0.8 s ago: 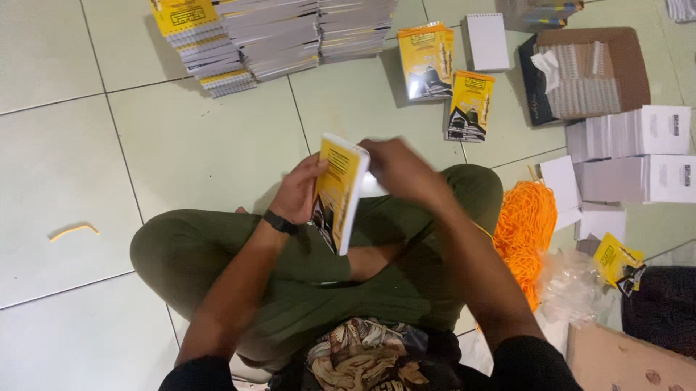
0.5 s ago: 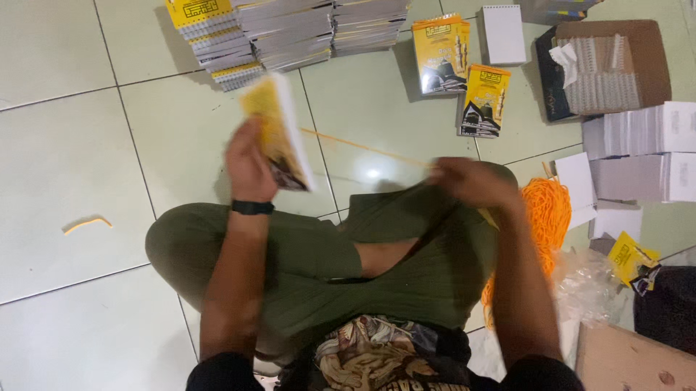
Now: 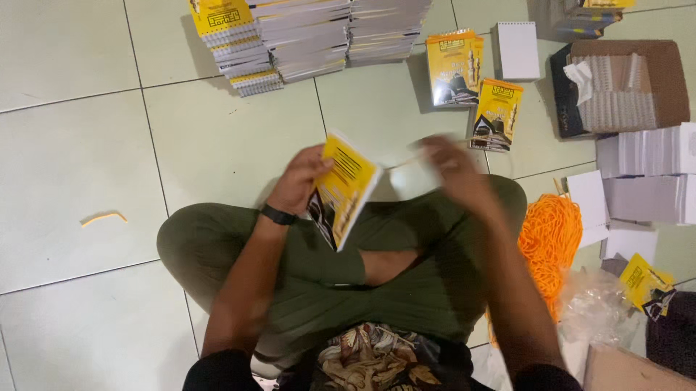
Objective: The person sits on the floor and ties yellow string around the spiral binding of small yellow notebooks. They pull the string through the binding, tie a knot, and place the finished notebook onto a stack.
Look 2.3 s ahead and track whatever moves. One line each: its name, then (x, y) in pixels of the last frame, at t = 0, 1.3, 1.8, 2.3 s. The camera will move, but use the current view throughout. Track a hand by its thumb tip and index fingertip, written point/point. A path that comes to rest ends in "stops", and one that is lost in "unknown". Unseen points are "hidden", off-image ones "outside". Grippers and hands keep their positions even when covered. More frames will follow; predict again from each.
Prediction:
yellow string: (419, 154) (388, 149) (386, 153) (385, 156)
left hand: (336, 163)/(344, 156) (330, 149)/(344, 144) stops
right hand: (435, 148)/(423, 141) (398, 130)/(392, 124) (402, 133)/(398, 124) (404, 130)/(395, 122)

